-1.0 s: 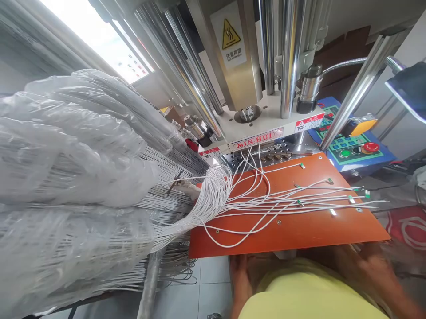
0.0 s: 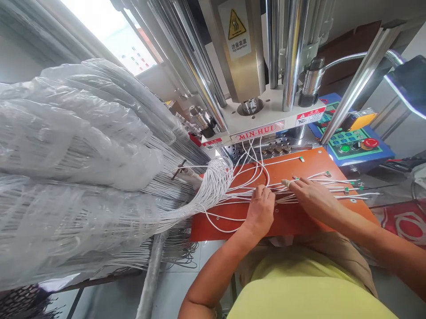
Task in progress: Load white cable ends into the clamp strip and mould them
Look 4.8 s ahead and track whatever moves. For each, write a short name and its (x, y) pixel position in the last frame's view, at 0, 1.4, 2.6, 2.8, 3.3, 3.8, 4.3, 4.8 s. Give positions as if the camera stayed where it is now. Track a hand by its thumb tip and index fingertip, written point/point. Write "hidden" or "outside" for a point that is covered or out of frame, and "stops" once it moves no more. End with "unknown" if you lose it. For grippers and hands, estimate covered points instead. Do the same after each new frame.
metal clamp strip: (276, 150) (276, 150) (276, 150) (276, 150) (276, 150) (276, 150) (277, 149) (298, 167)
bunch of white cables with green ends: (293, 192) (293, 215) (280, 203) (281, 203) (290, 203) (285, 196) (274, 183) (281, 190)
left hand: (274, 202)/(275, 203) (273, 215)/(277, 215) (290, 208)/(294, 210) (296, 209)/(298, 210) (319, 201)/(310, 211) (314, 193)/(304, 200) (286, 179)/(281, 180) (298, 186)/(293, 194)
right hand: (301, 191)/(286, 184) (297, 222)/(284, 210) (322, 183)/(304, 166) (324, 180)/(305, 171) (317, 196)/(296, 193) (300, 195)/(282, 185) (298, 149)/(287, 147) (310, 179)/(305, 177)

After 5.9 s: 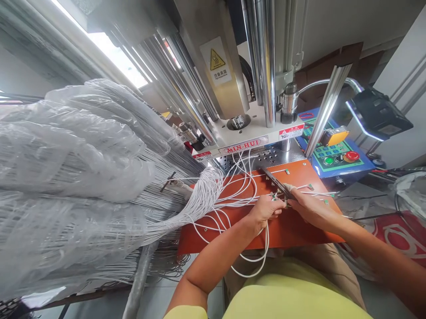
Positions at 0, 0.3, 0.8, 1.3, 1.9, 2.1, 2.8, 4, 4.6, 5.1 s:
bunch of white cables with green ends: (274, 202) (272, 202) (273, 202) (273, 202) (272, 203) (276, 207) (278, 209) (272, 199) (268, 196) (266, 194)
left hand: (287, 206)/(280, 206) (287, 205)/(278, 205) (287, 205)/(278, 206) (288, 204)/(281, 207) (281, 199)/(285, 201) (288, 208)/(291, 203) (294, 225)/(294, 222) (278, 198)/(283, 197) (267, 181)/(269, 184) (261, 184)/(262, 178)
right hand: (290, 201)/(284, 194) (291, 201)/(286, 197) (291, 203)/(286, 197) (284, 209)/(283, 197) (291, 206)/(288, 196) (289, 204)/(288, 198) (286, 202)/(291, 202) (286, 202)/(291, 200) (287, 203)/(286, 195) (285, 203)/(284, 192)

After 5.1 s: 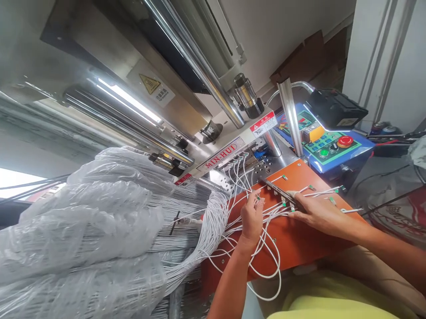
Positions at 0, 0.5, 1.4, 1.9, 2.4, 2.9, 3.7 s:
left hand: (261, 199)/(261, 192) (271, 199)/(273, 200) (277, 201)/(280, 198) (278, 198)/(279, 194) (257, 193)/(255, 195) (258, 197)/(261, 196) (270, 194)/(274, 194)
right hand: (291, 212)/(289, 200) (294, 212)/(294, 205) (293, 210)/(298, 207) (292, 210)/(295, 205) (291, 209)/(287, 198) (291, 210)/(291, 203) (290, 209)/(289, 201)

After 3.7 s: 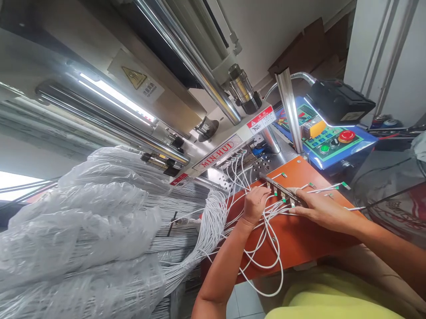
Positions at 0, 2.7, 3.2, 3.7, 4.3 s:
metal clamp strip: (282, 190) (290, 193) (290, 193) (290, 193) (298, 202)
bunch of white cables with moulded ends: (237, 168) (234, 169) (244, 176) hidden hidden
metal clamp strip: hidden hidden hidden (271, 167) (259, 167)
left hand: (269, 192)/(273, 192) (238, 169)/(240, 170) (246, 179)/(248, 188) unknown

